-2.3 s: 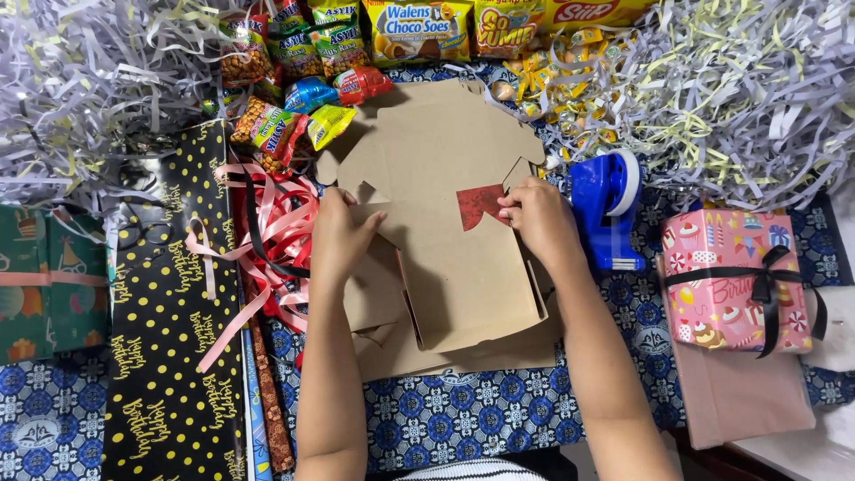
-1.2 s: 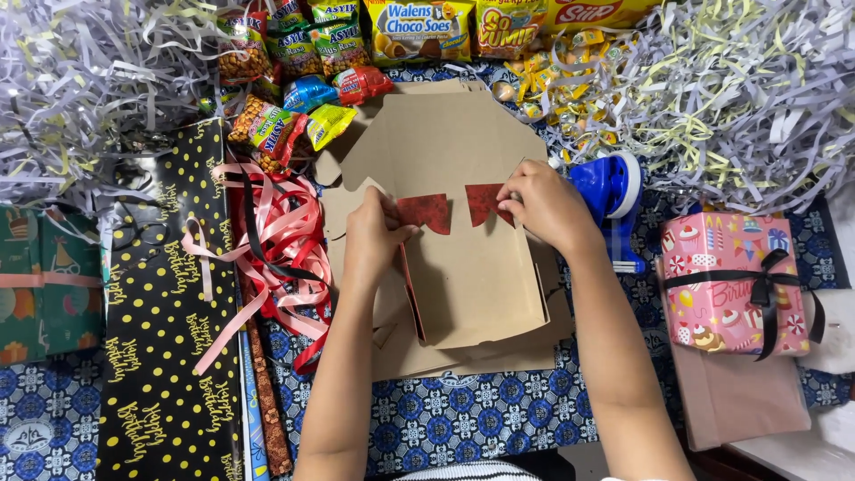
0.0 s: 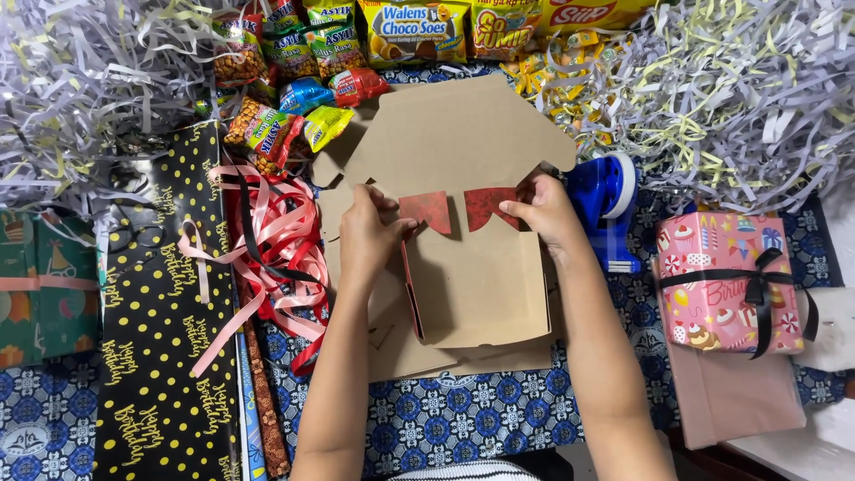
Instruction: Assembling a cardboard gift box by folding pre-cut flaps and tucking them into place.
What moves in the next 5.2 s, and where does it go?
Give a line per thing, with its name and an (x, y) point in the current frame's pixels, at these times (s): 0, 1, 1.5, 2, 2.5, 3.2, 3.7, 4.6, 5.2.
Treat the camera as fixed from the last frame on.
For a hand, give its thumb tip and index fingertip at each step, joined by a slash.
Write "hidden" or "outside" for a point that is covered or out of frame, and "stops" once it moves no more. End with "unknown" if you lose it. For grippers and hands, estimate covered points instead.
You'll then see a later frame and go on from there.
brown cardboard gift box with red exterior: (461, 220) (470, 215) (480, 187) (485, 190) (479, 196) (462, 193) (473, 154) stops
left hand: (416, 226)/(380, 202) (417, 209)/(410, 188) (482, 269)/(471, 235) (484, 272)/(476, 228) (477, 272)/(473, 232) (544, 323)/(500, 283) (434, 282)/(451, 270) (451, 261)/(450, 260) (456, 257)/(450, 260)
right hand: (493, 206)/(501, 176) (498, 237)/(494, 219) (488, 227)/(496, 202) (494, 230)/(497, 197) (504, 234)/(502, 181) (535, 202)/(524, 151) (533, 217)/(508, 222) (517, 224)/(490, 232) (524, 218)/(487, 220)

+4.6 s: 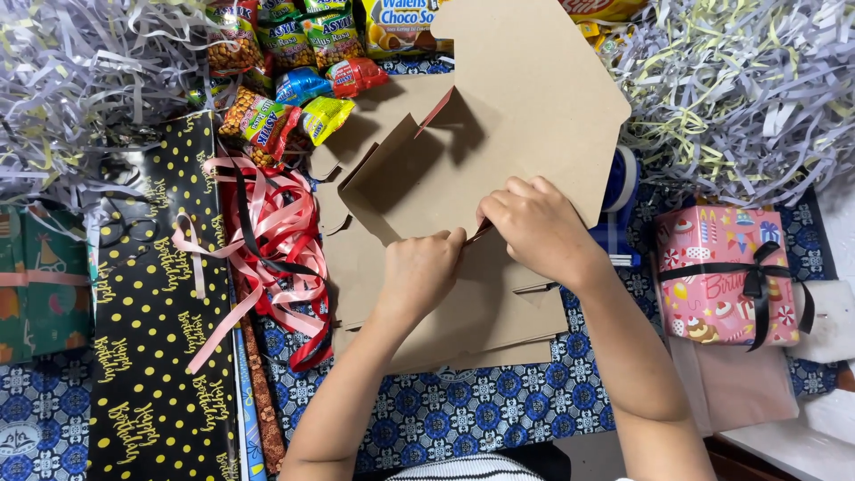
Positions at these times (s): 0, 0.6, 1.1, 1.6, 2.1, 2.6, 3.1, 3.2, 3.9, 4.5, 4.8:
brown cardboard gift box with red exterior: (474, 147) (477, 144) (468, 154) (465, 150) (435, 171) (434, 220) (411, 230) (407, 230) (429, 253) (454, 179) (458, 179)
left hand: (451, 254)/(450, 253) (456, 250)/(450, 253) (460, 258)/(455, 262) (457, 258)/(451, 263) (504, 274)/(484, 264) (266, 227)/(227, 223) (350, 212)/(363, 197) (331, 201)/(347, 185) (460, 216)/(461, 185) (521, 240)/(513, 190) (477, 287)/(482, 236)
right hand: (518, 216)/(491, 224) (526, 210)/(488, 212) (507, 227)/(486, 234) (491, 231)/(481, 236) (492, 214)/(493, 196) (511, 187)/(502, 173) (488, 192)/(480, 174) (486, 189)/(478, 174) (469, 210)/(475, 195) (533, 223)/(539, 198) (520, 220)/(521, 186)

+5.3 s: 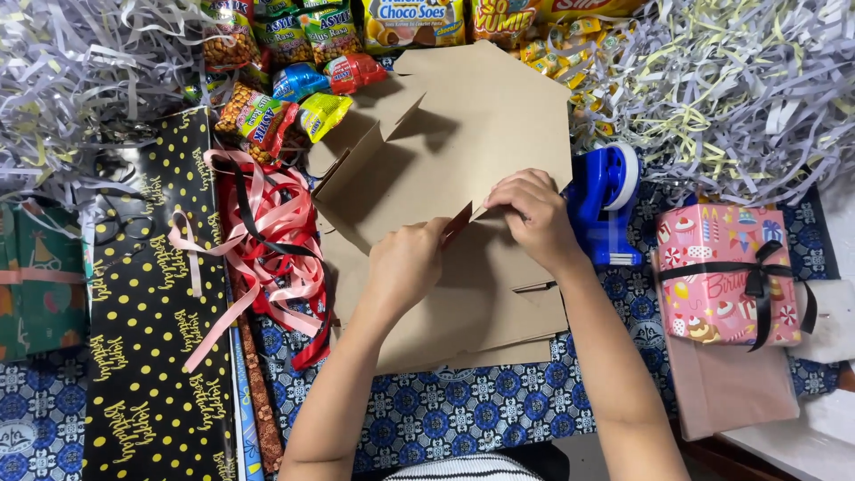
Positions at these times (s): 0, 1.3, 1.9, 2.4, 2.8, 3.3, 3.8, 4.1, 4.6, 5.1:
brown cardboard gift box with red exterior: (448, 158) (425, 155) (434, 155) (426, 156) (428, 154) (431, 153) (433, 151) (437, 152) (450, 137) (466, 143)
left hand: (430, 243)/(443, 230) (432, 250)/(441, 251) (424, 269)/(420, 269) (432, 261)/(423, 270) (424, 255)/(420, 270) (440, 255)/(426, 268) (440, 254)/(430, 269) (470, 254)/(468, 241) (461, 221)/(466, 187) (389, 242)/(395, 168)
right hand: (498, 197)/(486, 208) (450, 219)/(443, 234) (471, 221)/(475, 244) (455, 226)/(451, 246) (462, 219)/(452, 246) (464, 222)/(458, 239) (467, 224)/(468, 245) (482, 213)/(501, 201) (542, 162)/(557, 118) (529, 146)/(517, 102)

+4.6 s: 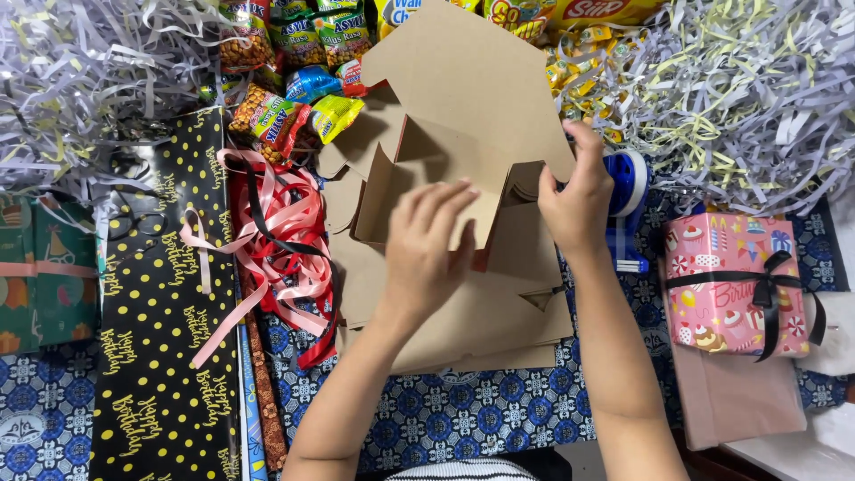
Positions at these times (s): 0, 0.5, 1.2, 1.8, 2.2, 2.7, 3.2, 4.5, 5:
brown cardboard gift box with red exterior: (461, 140) (477, 146) (532, 187) (538, 201) (537, 208) (539, 208) (539, 195) (504, 207) (520, 220)
left hand: (471, 224)/(477, 190) (398, 243)/(405, 170) (429, 258)/(450, 190) (437, 246)/(439, 209) (435, 249)/(441, 210) (437, 257)/(446, 201) (434, 242)/(432, 202) (420, 189)/(445, 193) (428, 197)/(447, 202)
right hand: (552, 166)/(568, 123) (539, 151)/(530, 106) (488, 133)/(480, 139) (485, 163)/(469, 173) (461, 165)/(455, 186) (463, 162)/(451, 183) (467, 196)/(455, 211) (432, 197)/(436, 213) (439, 205)/(453, 221)

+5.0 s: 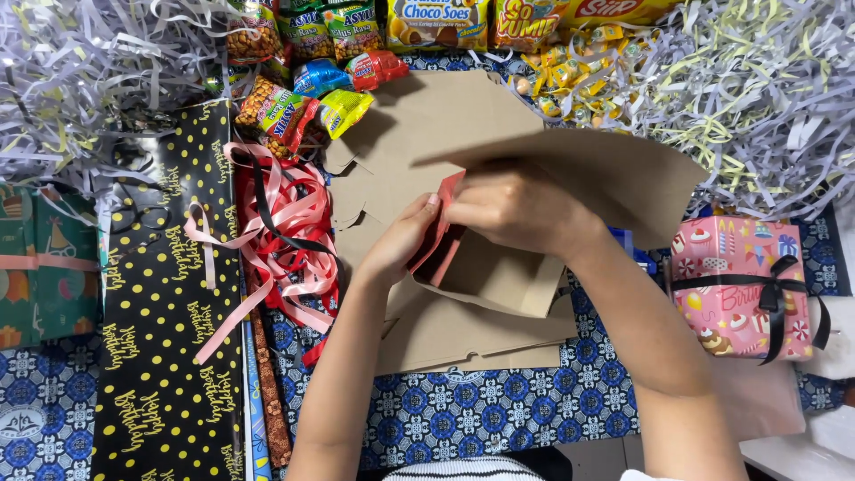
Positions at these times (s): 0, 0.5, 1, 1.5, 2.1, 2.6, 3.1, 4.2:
brown cardboard gift box with red exterior: (534, 220) (536, 206) (530, 224) (517, 223) (464, 151) (472, 163) (476, 177) (473, 186)
left hand: (439, 195)/(457, 200) (455, 245)/(436, 180) (435, 237)/(436, 189) (430, 226)/(432, 189) (428, 218)/(399, 168) (429, 192)/(400, 147) (425, 189)/(418, 162) (413, 175)/(411, 197)
right hand: (455, 204)/(468, 220) (443, 198)/(456, 209) (453, 191)/(462, 214) (446, 189)/(443, 203) (504, 186)/(480, 197) (507, 173)/(535, 140) (525, 184)/(533, 148) (521, 161)/(525, 165)

